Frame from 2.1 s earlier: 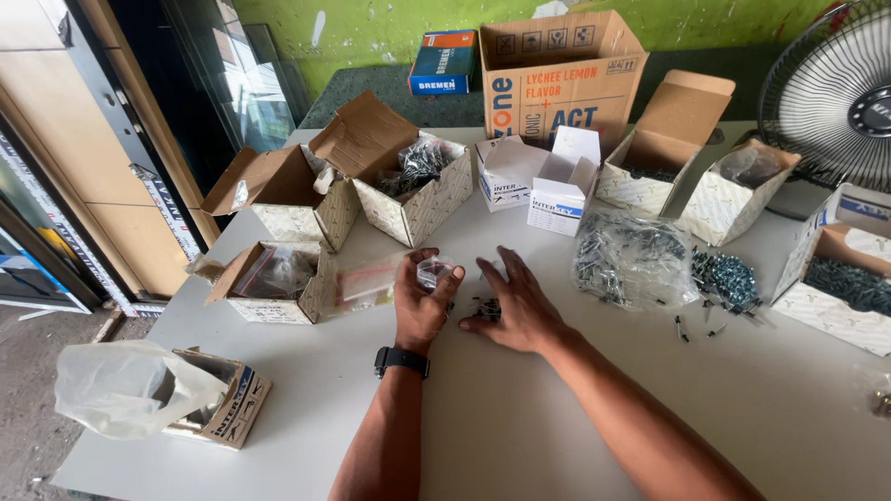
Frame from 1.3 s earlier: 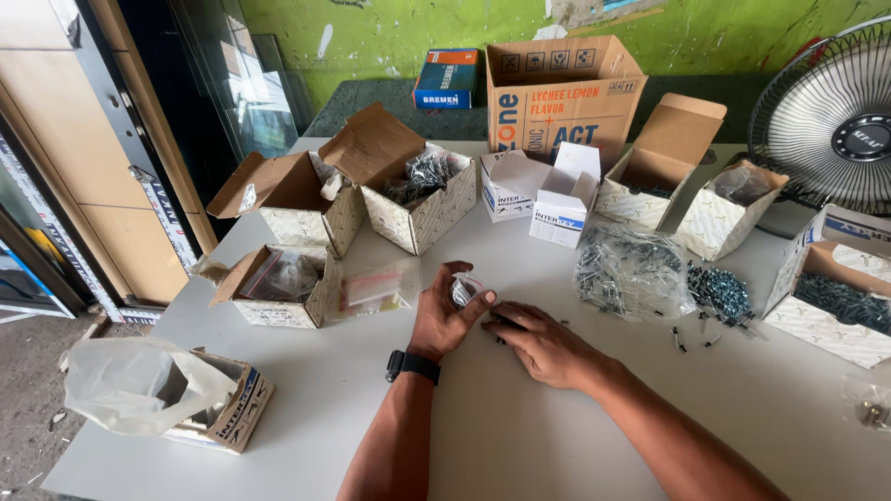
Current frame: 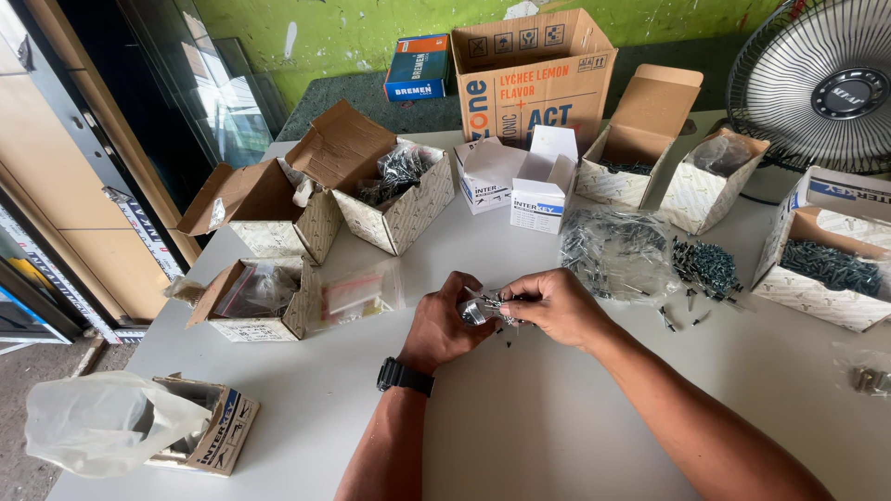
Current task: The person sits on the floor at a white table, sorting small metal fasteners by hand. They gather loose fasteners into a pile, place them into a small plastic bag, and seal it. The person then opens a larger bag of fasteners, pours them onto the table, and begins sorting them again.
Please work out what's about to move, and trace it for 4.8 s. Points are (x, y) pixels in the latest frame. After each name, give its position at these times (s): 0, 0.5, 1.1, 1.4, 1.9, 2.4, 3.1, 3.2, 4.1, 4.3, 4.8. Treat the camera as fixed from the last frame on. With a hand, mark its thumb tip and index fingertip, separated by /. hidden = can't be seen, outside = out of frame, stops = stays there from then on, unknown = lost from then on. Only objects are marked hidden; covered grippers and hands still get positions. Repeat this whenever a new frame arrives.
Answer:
small clear zip bag with rivets: (476, 309) (483, 313) (489, 313) (486, 314) (428, 295) (421, 291) (411, 293) (413, 294) (412, 290) (435, 282) (462, 297)
handful of black and silver rivets: (504, 306) (505, 310) (497, 311) (490, 316) (511, 323) hidden hidden hidden hidden hidden (490, 355)
left hand: (495, 324)/(478, 291) (500, 331)/(489, 291) (510, 334)/(497, 294) (507, 331)/(497, 294) (448, 277)/(433, 262) (440, 272)/(417, 257) (414, 262)/(401, 256) (415, 262)/(402, 256) (431, 267)/(411, 255) (466, 285)/(439, 253) (494, 308)/(470, 266)
right hand: (506, 311)/(501, 300) (516, 317)/(510, 313) (510, 300)/(494, 292) (503, 313)/(502, 288) (507, 392)/(522, 281) (461, 320)/(450, 286) (411, 390)/(443, 318) (413, 392)/(442, 317) (453, 348)/(453, 348) (491, 356)/(478, 354) (498, 363)/(486, 345)

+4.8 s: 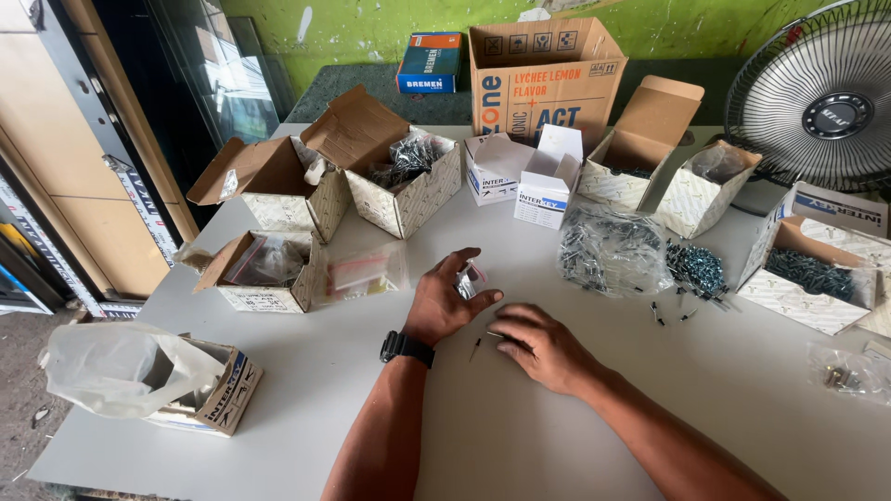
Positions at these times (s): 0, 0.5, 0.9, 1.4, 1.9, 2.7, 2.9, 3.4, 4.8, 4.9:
small clear zip bag with rivets: (469, 281) (462, 290) (457, 287) (462, 293) (469, 290) (466, 287) (438, 270) (461, 281) stops
handful of black and silver rivets: (493, 338) (508, 325) (480, 325) (498, 315) (484, 287) (466, 291) (438, 295) hidden hidden hidden
left hand: (500, 294)/(478, 252) (479, 304)/(476, 268) (473, 298)/(468, 264) (479, 314)/(473, 277) (487, 311)/(478, 275) (485, 305)/(477, 271) (466, 276)/(450, 249) (482, 303)/(473, 260) (479, 293)/(467, 258) (486, 298)/(472, 261)
right hand: (500, 346)/(490, 328) (521, 335)/(506, 315) (465, 351)/(476, 332) (500, 320)/(497, 315) (484, 283)/(489, 273) (493, 283)/(490, 257) (510, 307)/(526, 279) (500, 319)/(497, 309) (510, 313)/(510, 309) (509, 313)/(509, 308)

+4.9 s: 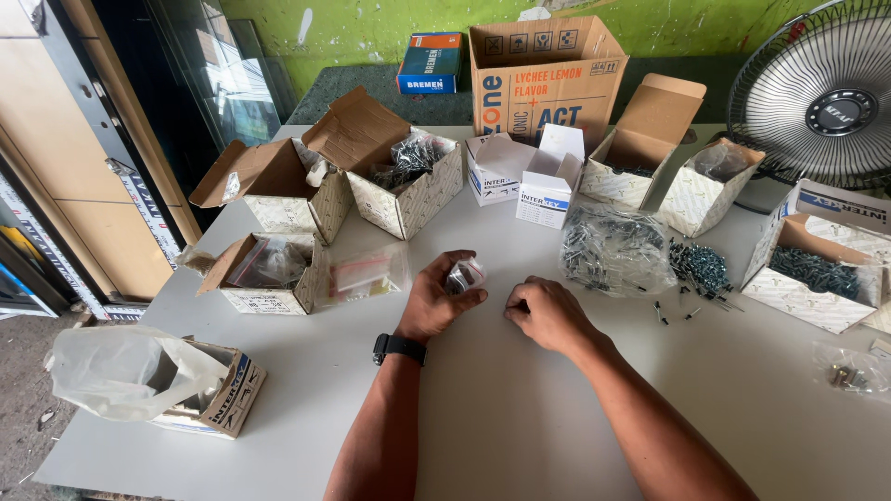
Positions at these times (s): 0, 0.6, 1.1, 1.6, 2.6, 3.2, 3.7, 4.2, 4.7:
small clear zip bag with rivets: (464, 277) (471, 284) (507, 310) (507, 290) (529, 272) (516, 286) (513, 283) stops
handful of black and silver rivets: hidden hidden (506, 325) (503, 308) (525, 287) (516, 293) (510, 289) stops
left hand: (487, 298)/(474, 261) (495, 308)/(485, 266) (499, 301)/(496, 278) (494, 293)/(494, 279) (506, 306)/(504, 281) (506, 312)/(498, 289) (509, 305)/(497, 281) (516, 313)/(500, 275) (515, 305)/(506, 269)
right hand: (511, 312)/(510, 308) (508, 281)/(488, 275) (502, 283)/(502, 281) (504, 301)/(528, 255) (505, 296)/(523, 298) (499, 306)/(503, 275) (499, 296)/(502, 276) (514, 291)/(514, 282) (503, 298)/(508, 272)

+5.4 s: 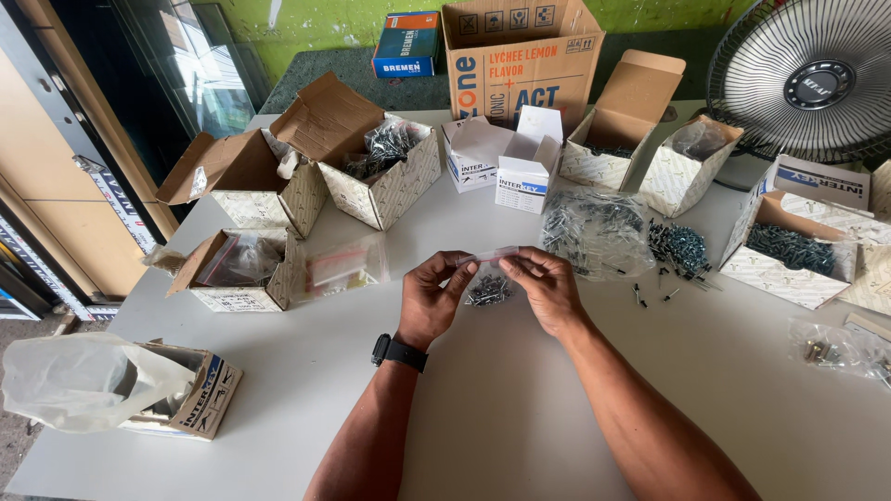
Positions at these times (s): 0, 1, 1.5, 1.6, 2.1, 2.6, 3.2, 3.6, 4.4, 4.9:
left hand: (472, 267)/(472, 263) (487, 273)/(483, 275) (478, 270)/(476, 275) (478, 270)/(476, 274) (486, 278)/(475, 260) (467, 270)/(454, 251) (468, 276)/(458, 256) (458, 276)/(459, 268) (462, 298)/(478, 286) (484, 303)/(477, 293)
right hand: (497, 261)/(497, 253) (490, 273)/(491, 267) (505, 264)/(505, 260) (505, 264)/(505, 259) (495, 274)/(497, 269) (513, 260)/(514, 256) (503, 260)/(505, 255) (504, 269)/(519, 259) (491, 299)/(495, 283) (488, 308)/(492, 290)

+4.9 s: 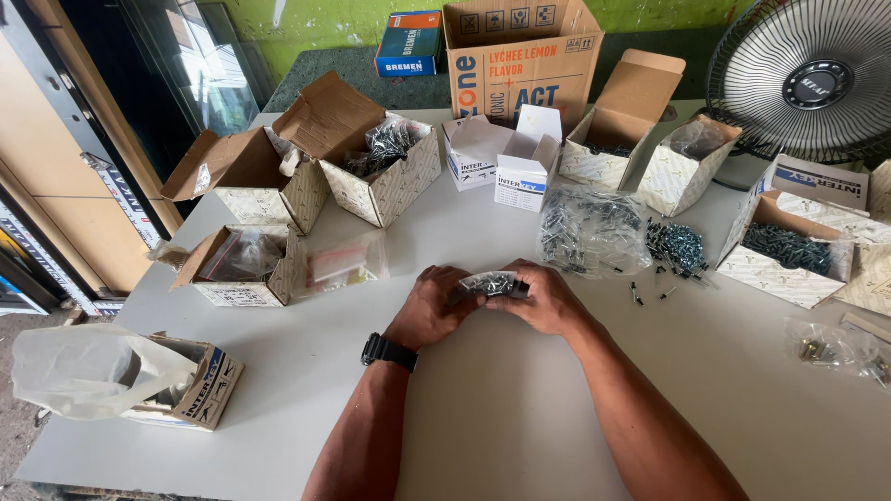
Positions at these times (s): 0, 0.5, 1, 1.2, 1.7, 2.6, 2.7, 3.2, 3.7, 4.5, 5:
small clear zip bag with rivets: (491, 284) (488, 269) (485, 267) (482, 266) (478, 263) (362, 145) (363, 148) (369, 159) stops
handful of black and silver rivets: (491, 284) (488, 270) (485, 269) (483, 267) (479, 266) (363, 147) (364, 150) hidden hidden hidden hidden
left hand: (483, 299)/(477, 289) (481, 291)/(471, 292) (478, 284)/(472, 288) (474, 285)/(469, 288) (467, 278)/(466, 293) (345, 158)/(350, 175) (345, 163)/(351, 178) (418, 220)/(419, 212) (475, 277)/(461, 255) (351, 279)/(335, 257) (358, 277)/(342, 259)
right hand: (487, 304)/(492, 286) (490, 284)/(502, 287) (492, 281)/(499, 286) (494, 281)/(497, 282) (493, 281)/(498, 284) (375, 148)/(380, 160) (372, 155)/(380, 155) (433, 238)/(425, 213) (517, 361)/(522, 306) (431, 306)/(435, 272) (397, 252)/(392, 247)

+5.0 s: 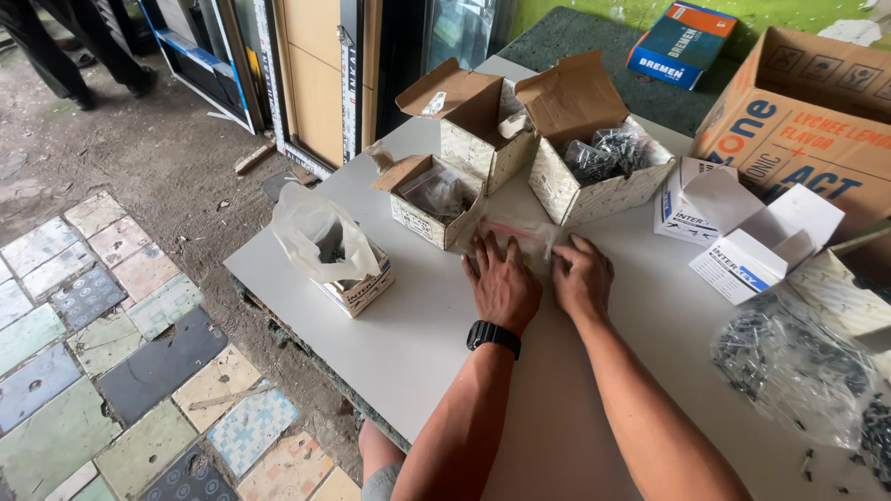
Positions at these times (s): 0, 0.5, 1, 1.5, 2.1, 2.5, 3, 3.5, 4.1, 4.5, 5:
empty clear zip bag with red strip: (521, 238) (538, 237) (557, 242) (631, 310) (640, 317) (646, 322) (650, 319) (637, 316) (637, 317) (659, 334) (656, 330)
left hand: (519, 267)/(512, 241) (524, 259)/(511, 238) (521, 268)/(507, 240) (618, 303)/(607, 267) (636, 317)/(632, 301) (650, 355)/(645, 288) (628, 310)/(621, 288) (620, 288)/(621, 293) (611, 276)/(613, 277) (668, 385)/(674, 293) (632, 354)/(665, 297)
right hand: (557, 256)/(553, 249) (544, 244)/(547, 246) (589, 253)/(591, 250) (644, 317)/(657, 311) (625, 320)/(649, 302) (642, 317)/(668, 294) (694, 314)/(678, 319) (663, 327)/(664, 317) (646, 328)/(653, 306) (635, 328)/(650, 314) (637, 331)/(632, 320)

